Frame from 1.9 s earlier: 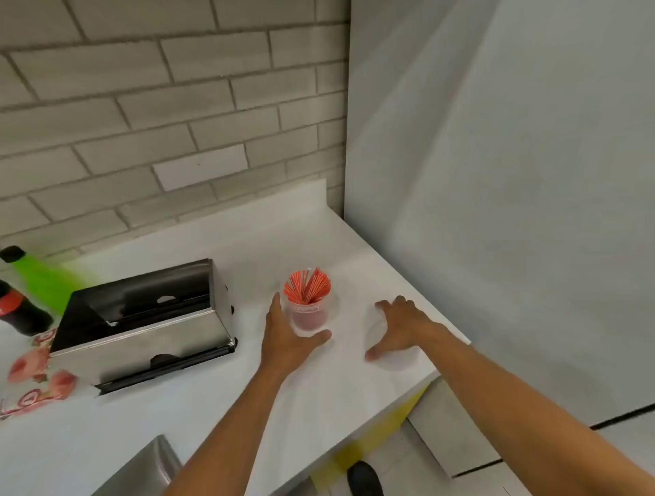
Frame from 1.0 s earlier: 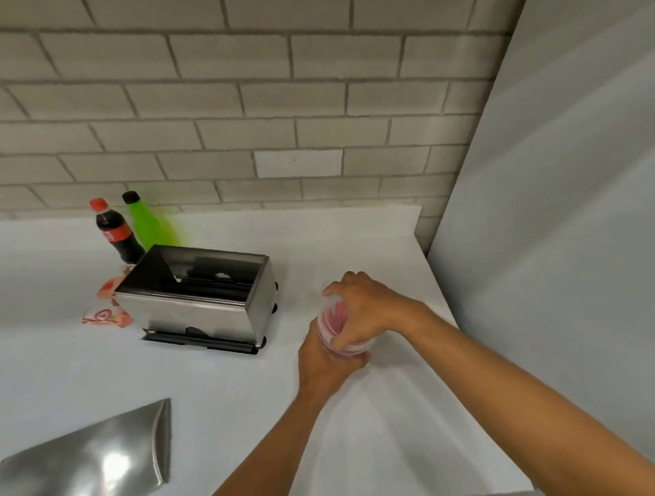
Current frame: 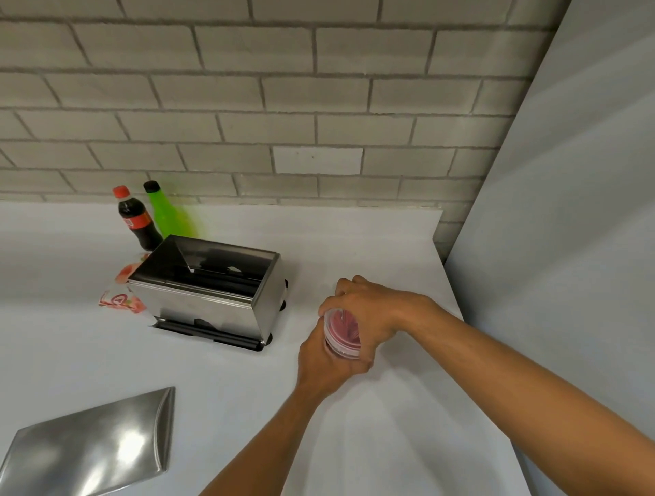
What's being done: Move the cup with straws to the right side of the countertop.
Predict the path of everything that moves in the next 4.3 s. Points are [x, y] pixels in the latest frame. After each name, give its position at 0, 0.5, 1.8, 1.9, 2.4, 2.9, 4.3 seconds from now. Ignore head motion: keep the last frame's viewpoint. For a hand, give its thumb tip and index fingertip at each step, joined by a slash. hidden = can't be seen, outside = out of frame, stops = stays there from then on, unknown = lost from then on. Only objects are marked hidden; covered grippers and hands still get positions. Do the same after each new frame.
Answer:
right hand: [366, 370]/[322, 314] [347, 359]/[329, 298] [350, 370]/[343, 300] [353, 369]/[342, 299] [378, 364]/[326, 309] [395, 349]/[323, 326] [342, 366]/[345, 310]

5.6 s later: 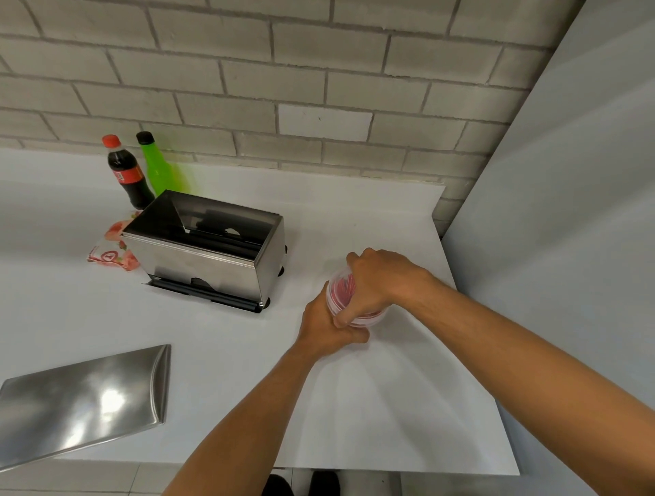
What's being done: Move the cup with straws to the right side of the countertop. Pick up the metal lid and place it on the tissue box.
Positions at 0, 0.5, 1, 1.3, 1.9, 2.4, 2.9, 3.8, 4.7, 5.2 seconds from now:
clear plastic cup of red straws: [343, 302] [348, 305] [348, 306] [347, 304] [347, 304] [348, 304] [338, 305] [358, 308] stops
clear plastic cup lid: [352, 297] [352, 299] [355, 299] [352, 298] [351, 298] [352, 298] [345, 298] [364, 292] stops
curved stainless steel lid: [84, 403] [84, 403] [84, 403] [84, 403] [84, 403] [84, 403] [84, 403] [78, 406] [77, 399] [56, 324]
left hand: [368, 340]/[351, 294] [371, 339]/[353, 293] [368, 339]/[352, 294] [372, 339]/[352, 294] [375, 337]/[353, 288] [375, 335]/[351, 288] [362, 347]/[329, 281] outside outside outside
right hand: [337, 326]/[350, 273] [374, 333]/[329, 274] [327, 321]/[356, 282] [367, 332]/[329, 274] [359, 340]/[335, 263] [365, 340]/[338, 264] [324, 340]/[301, 273] [102, 427]/[140, 346] [119, 399]/[174, 344] [144, 347]/[157, 346]

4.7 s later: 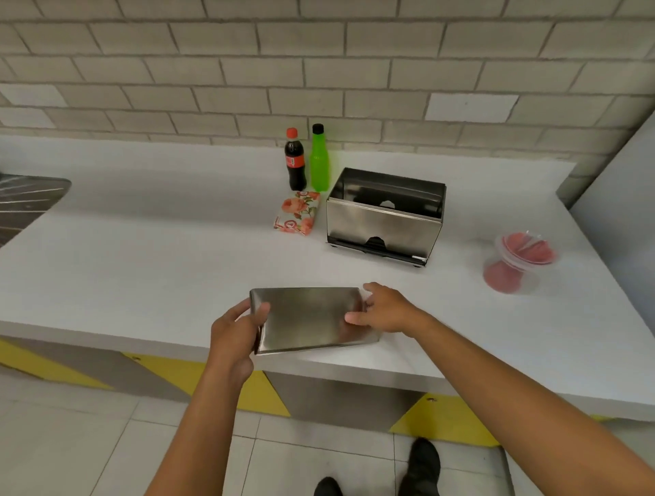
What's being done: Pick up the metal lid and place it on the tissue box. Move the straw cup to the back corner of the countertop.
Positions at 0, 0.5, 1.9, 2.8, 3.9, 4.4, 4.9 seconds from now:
clear plastic cup of red straws: [515, 265] [515, 265] [515, 265] [515, 265] [515, 265] [525, 260] [526, 224]
clear plastic cup lid: [527, 248] [527, 248] [527, 248] [527, 248] [527, 248] [535, 248] [534, 213]
curved stainless steel lid: [310, 319] [329, 252] [389, 187] [388, 194] stops
left hand: [269, 306]/[258, 298] [278, 242]/[275, 225] [357, 164]/[355, 170] [354, 169]/[343, 182] [484, 218]/[487, 165] [537, 278]/[522, 212] [543, 239]/[516, 192]
right hand: [345, 319]/[364, 288] [387, 272]/[388, 274] [430, 197]/[439, 200] [428, 199]/[438, 202] [518, 226]/[543, 197] [525, 258]/[546, 232] [538, 221]/[540, 198]

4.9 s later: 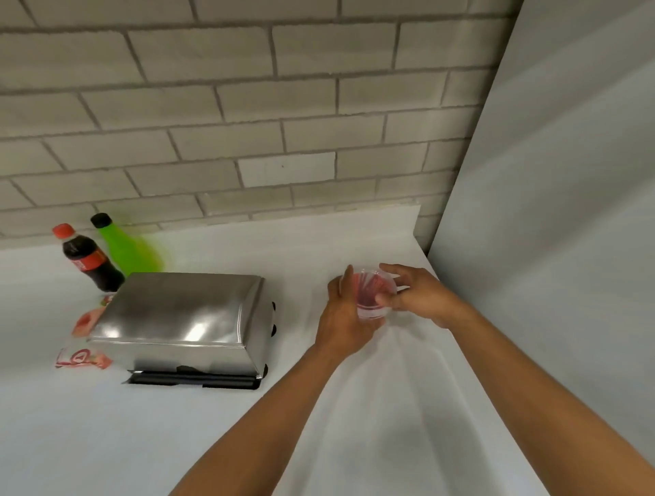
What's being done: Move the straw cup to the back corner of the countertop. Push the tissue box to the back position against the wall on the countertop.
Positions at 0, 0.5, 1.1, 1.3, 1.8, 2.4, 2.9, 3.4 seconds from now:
clear plastic cup of red straws: [372, 296] [363, 250] [356, 244] [353, 250] stops
clear plastic cup lid: [374, 288] [365, 243] [357, 234] stops
curved stainless steel lid: [180, 309] [180, 309] [180, 309] [180, 309] [180, 309] [188, 309] [206, 274] [223, 249]
stainless steel tissue box: [187, 350] [187, 350] [187, 350] [187, 350] [187, 350] [199, 350] [220, 313] [234, 285]
left hand: [386, 319]/[351, 265] [376, 270]/[342, 228] [375, 266]/[328, 216] [353, 253]/[313, 208] [179, 344]/[146, 255] [172, 369]/[155, 283] [198, 325]/[183, 255] [205, 297]/[198, 233]
right hand: [374, 302]/[379, 266] [369, 253]/[372, 229] [364, 231]/[377, 216] [356, 214]/[376, 202] [216, 292]/[230, 257] [209, 365]/[193, 281] [239, 326]/[214, 244] [256, 297]/[229, 221]

